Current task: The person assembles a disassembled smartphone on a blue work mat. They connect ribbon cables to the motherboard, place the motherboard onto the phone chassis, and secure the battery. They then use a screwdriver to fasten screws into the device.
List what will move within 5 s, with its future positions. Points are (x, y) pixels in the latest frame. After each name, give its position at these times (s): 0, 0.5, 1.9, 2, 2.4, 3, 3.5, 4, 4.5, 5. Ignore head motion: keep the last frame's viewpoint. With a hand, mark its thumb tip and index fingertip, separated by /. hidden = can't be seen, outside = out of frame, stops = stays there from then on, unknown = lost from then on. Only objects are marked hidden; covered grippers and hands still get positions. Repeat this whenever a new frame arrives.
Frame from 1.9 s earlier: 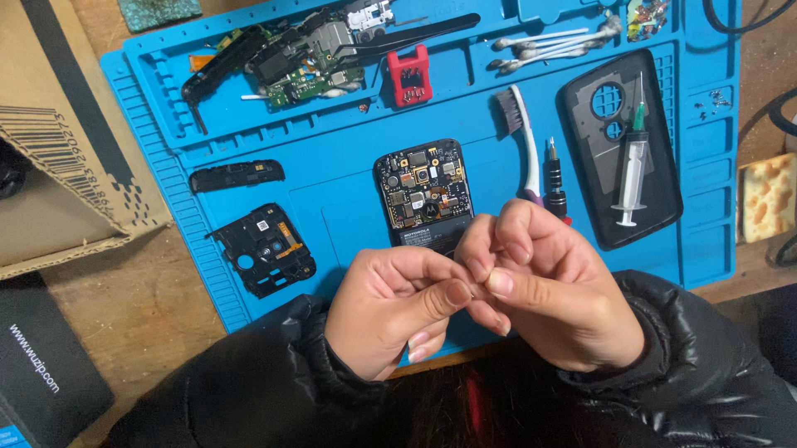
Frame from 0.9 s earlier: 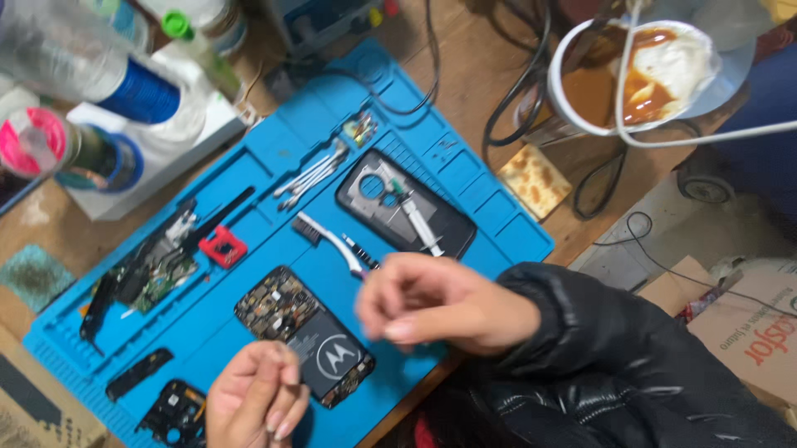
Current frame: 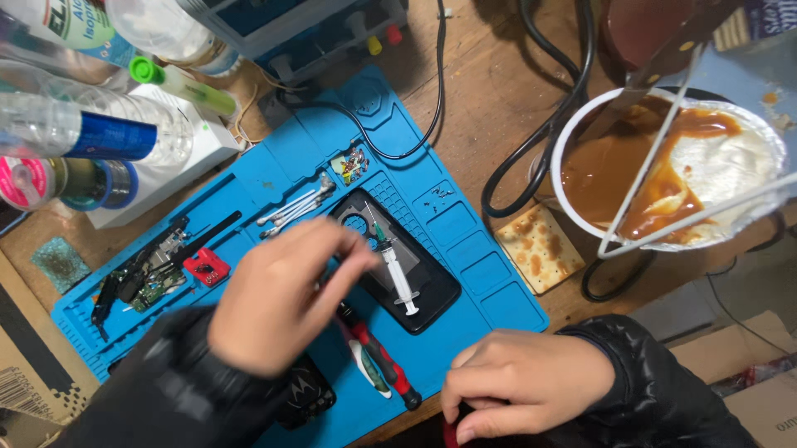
tiny metal screw: (377, 258) (426, 206) (420, 200) (422, 196) (423, 195) hidden hidden hidden hidden hidden
left hand: (373, 262)/(356, 264) (421, 199)/(414, 199) (419, 197)/(409, 198) (421, 196)/(411, 194) (421, 195)/(394, 202) (427, 215)/(406, 225) (438, 240)/(412, 262) (448, 257)/(416, 270) (446, 259)/(417, 278) (442, 254)/(399, 287)
right hand: (462, 431)/(449, 422) (453, 396)/(451, 404) (449, 385)/(444, 394) (448, 387)/(447, 395) (449, 386)/(445, 393) (451, 386)/(445, 393) stops

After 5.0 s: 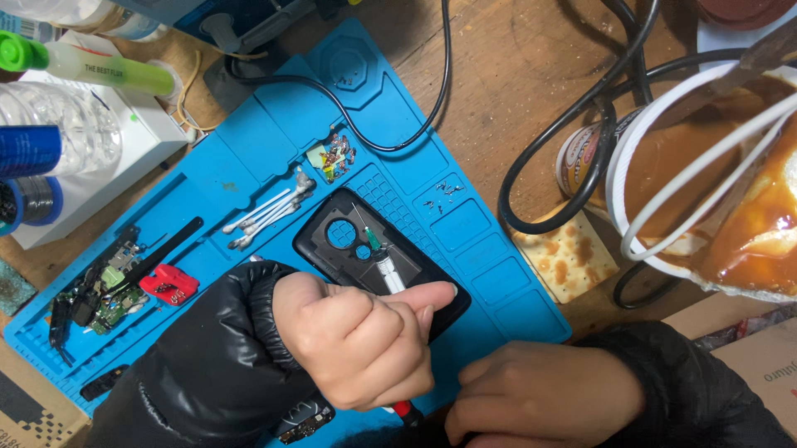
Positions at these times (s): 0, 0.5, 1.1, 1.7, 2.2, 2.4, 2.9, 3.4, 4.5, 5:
clear syringe with green needle hub: (390, 274) (390, 274) (390, 274) (390, 274) (390, 274) (390, 274) (442, 287) (418, 277) stops
left hand: (453, 284)/(401, 333) (449, 271)/(425, 294) (455, 289)/(441, 264) (452, 274)/(422, 206) (455, 283)/(452, 217) (450, 287)/(445, 212) (450, 289)/(440, 204) (446, 288)/(451, 211) (445, 290)/(427, 206) (428, 241)/(433, 217)

